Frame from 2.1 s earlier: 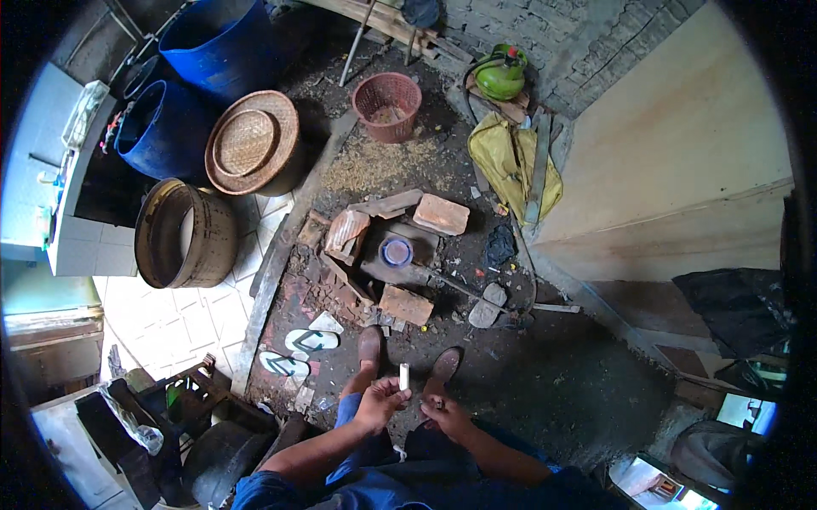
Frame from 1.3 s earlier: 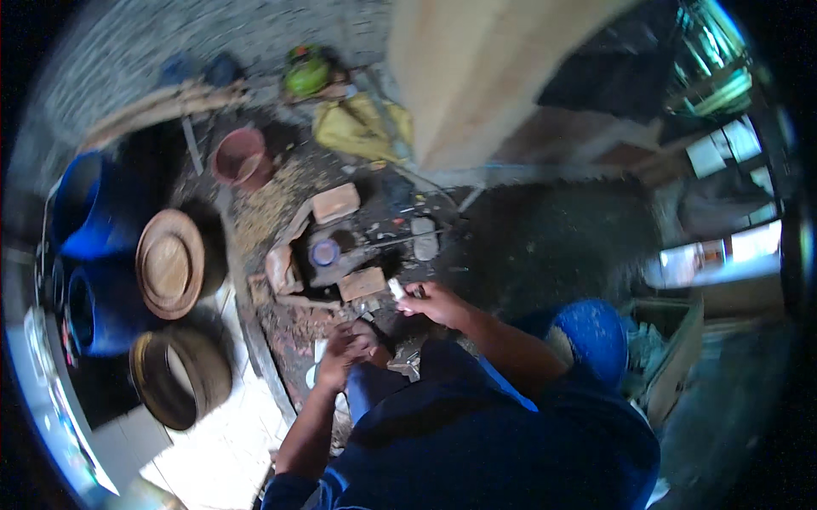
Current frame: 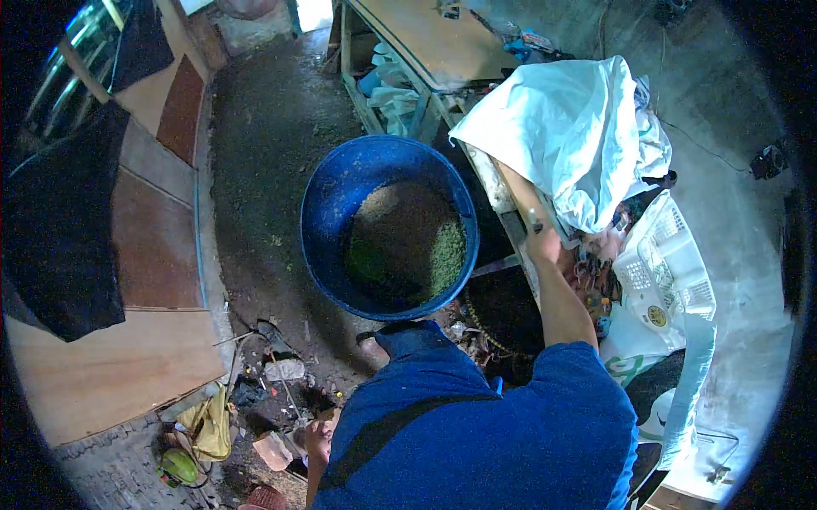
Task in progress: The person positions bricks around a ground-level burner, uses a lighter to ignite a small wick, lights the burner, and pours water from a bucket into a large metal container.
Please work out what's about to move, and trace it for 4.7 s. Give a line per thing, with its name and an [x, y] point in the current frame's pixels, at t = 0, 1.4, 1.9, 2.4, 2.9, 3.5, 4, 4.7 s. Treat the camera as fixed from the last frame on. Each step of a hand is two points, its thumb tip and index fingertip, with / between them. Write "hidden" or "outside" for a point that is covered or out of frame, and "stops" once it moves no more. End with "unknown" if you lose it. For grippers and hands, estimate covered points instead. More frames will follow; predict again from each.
left hand: [319, 421]/[319, 417] [307, 427]/[308, 421] [443, 457]/[449, 458] [437, 450]/[439, 446] [473, 479]/[473, 469] [483, 490]/[493, 498] [500, 465]/[500, 465] [517, 490]/[522, 483]
right hand: [530, 225]/[540, 219] [369, 293]/[363, 280] [321, 335]/[311, 329] [364, 406]/[352, 400] [357, 393]/[352, 386] [357, 489]/[354, 484] [350, 485]/[347, 481] outside

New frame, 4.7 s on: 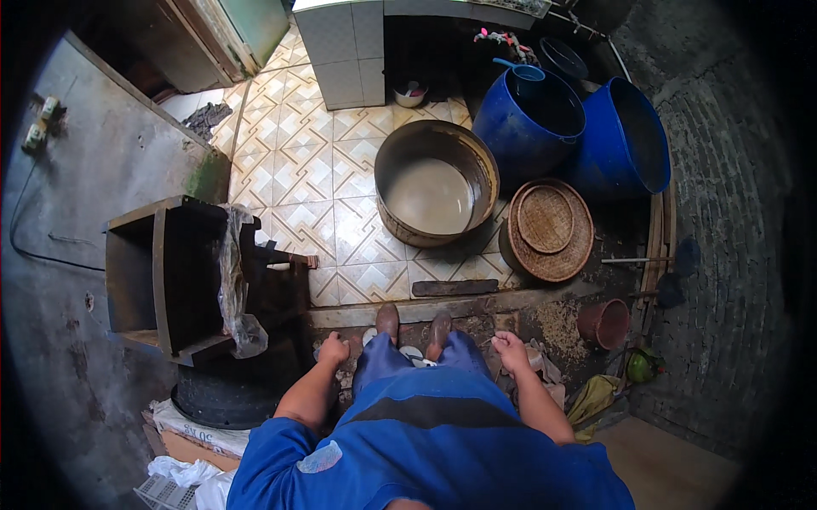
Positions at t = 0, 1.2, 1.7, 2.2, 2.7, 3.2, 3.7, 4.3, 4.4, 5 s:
left hand: [347, 342]/[336, 335] [308, 257]/[304, 259] [299, 235]/[298, 238] [278, 187]/[279, 192] [275, 136]/[274, 144] [308, 83]/[306, 89] [350, 80]/[351, 83] [387, 85]/[381, 87] [396, 92]/[388, 95] [399, 92]/[395, 94]
right hand: [494, 337]/[495, 335] [463, 244]/[463, 249] [403, 178]/[407, 182] [381, 125]/[384, 128] [400, 138]/[401, 143] [361, 147]/[361, 156] [350, 199]/[347, 204] [356, 204]/[344, 202] [344, 206]/[339, 211] [378, 212]/[376, 218]

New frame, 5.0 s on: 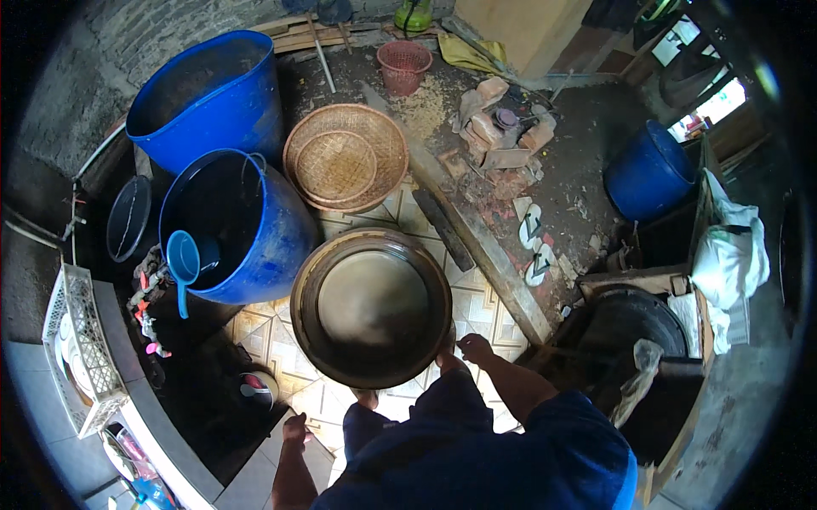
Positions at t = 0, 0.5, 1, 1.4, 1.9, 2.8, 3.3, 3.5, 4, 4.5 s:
large round metal pot with yellow-brown rim: [371, 307] [371, 307] [371, 307] [373, 308] [372, 307] [385, 316] [392, 312] [405, 304] [468, 246] [482, 180]
left hand: [304, 413]/[303, 414] [318, 398]/[302, 399] [308, 358]/[300, 361] [312, 361]/[309, 366] [332, 379]/[330, 381] [335, 389]/[328, 395] [323, 382]/[320, 395] [317, 388]/[319, 384] [340, 332]/[337, 352] [355, 261]/[351, 270]
right hand: [455, 346]/[460, 344] [453, 294]/[463, 300] [444, 275]/[457, 278] [444, 265]/[455, 266] [419, 241]/[427, 238] [434, 258]/[445, 257] [463, 264]/[474, 266] [485, 255]/[496, 258] [558, 202]/[564, 207] [571, 139]/[577, 146]

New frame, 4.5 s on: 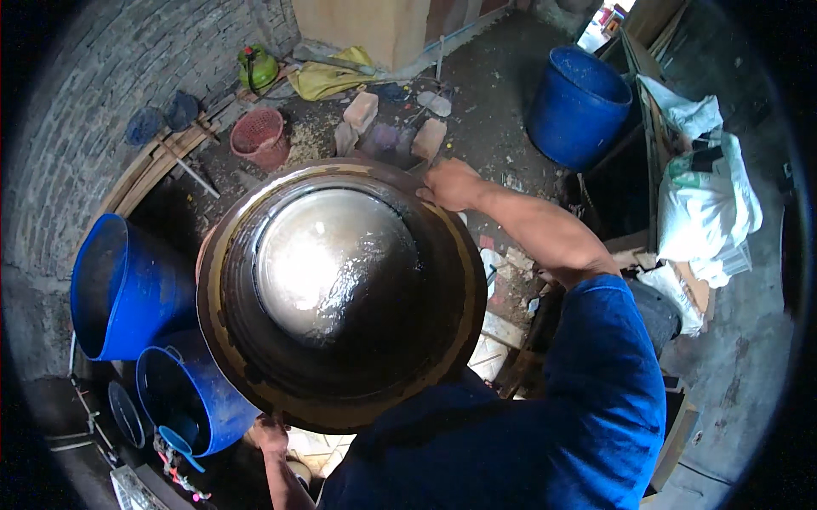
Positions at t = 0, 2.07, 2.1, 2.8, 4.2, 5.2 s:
large round metal pot with yellow-brown rim: [341, 295] [379, 89] [378, 91] [403, 109] [381, 91] [381, 94]
left hand: [277, 409]/[279, 414] [341, 218]/[349, 240] [343, 219]/[353, 241] [391, 223]/[393, 235] [347, 157]/[342, 170] [393, 178]/[398, 206]
right hand: [421, 193]/[436, 190] [412, 22]/[420, 24] [409, 24]/[417, 26] [414, 45]/[420, 46] [407, 46]/[414, 43] [511, 132]/[517, 138]

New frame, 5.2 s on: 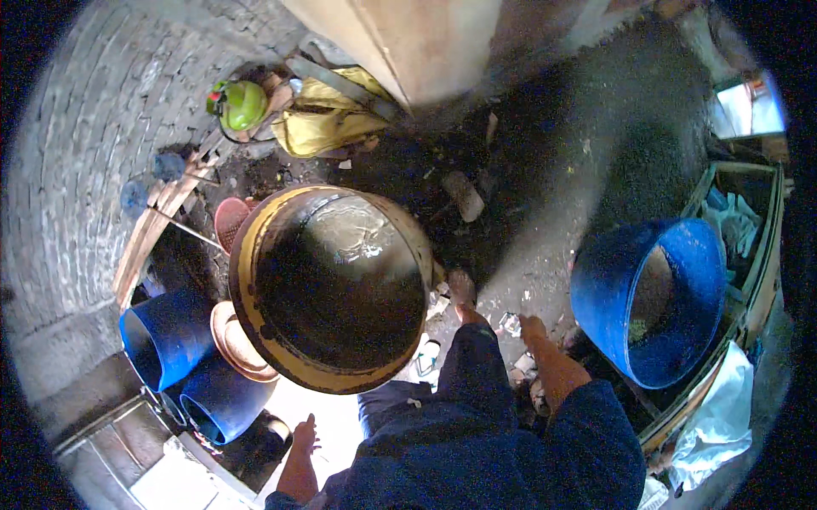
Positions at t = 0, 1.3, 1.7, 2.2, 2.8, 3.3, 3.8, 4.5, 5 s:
left hand: [312, 415]/[315, 426] [355, 398]/[362, 400] [359, 424]/[364, 427] [357, 431]/[356, 437] [300, 385]/[294, 393] [301, 367]/[306, 371] [302, 367]/[307, 372] [302, 364]/[308, 372] [360, 398]/[380, 397]
right hand: [516, 319]/[521, 324] [514, 310]/[520, 321] [485, 263]/[493, 267] [517, 285]/[521, 296] [385, 212]/[406, 205] [391, 196]/[411, 186] [388, 194]/[409, 184] [396, 196]/[417, 185] [429, 166]/[447, 145]

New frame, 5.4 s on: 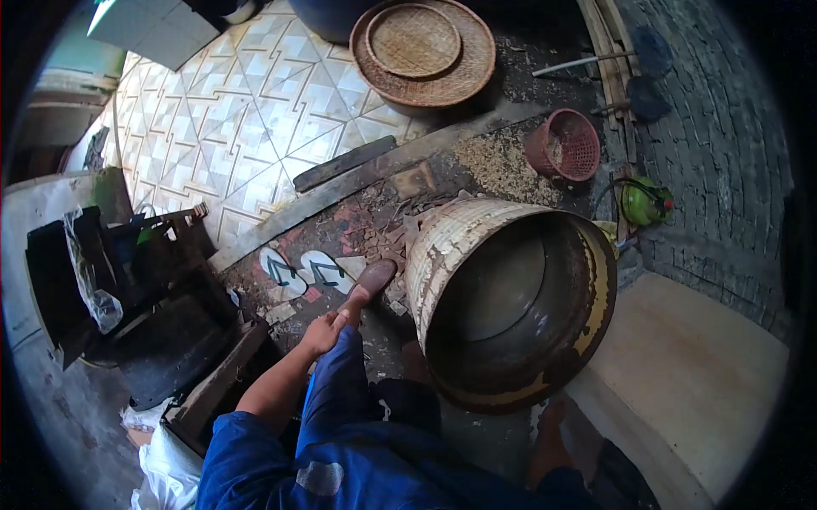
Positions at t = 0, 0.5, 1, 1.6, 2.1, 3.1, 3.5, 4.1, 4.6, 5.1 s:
large round metal pot with yellow-brown rim: [511, 303] [511, 303] [514, 302] [518, 305] [516, 306] [480, 255] [480, 255] [484, 262] [490, 278] [496, 285]
left hand: [344, 313]/[339, 322] [448, 291]/[421, 277] [440, 291]/[436, 287] [452, 289]/[446, 287] [461, 286]/[437, 278] [368, 278]/[355, 231] [361, 266]/[345, 220] [382, 223]/[369, 214] [399, 253]/[389, 250] [410, 264]/[401, 261]
right hand: [561, 390]/[556, 394] [580, 349]/[588, 354] [597, 340]/[600, 341] [596, 349]/[597, 350] [592, 349]/[596, 349] [406, 409]/[401, 407] [439, 407]/[434, 407] [545, 375]/[539, 375] [546, 378]/[540, 381] [548, 380]/[542, 382]

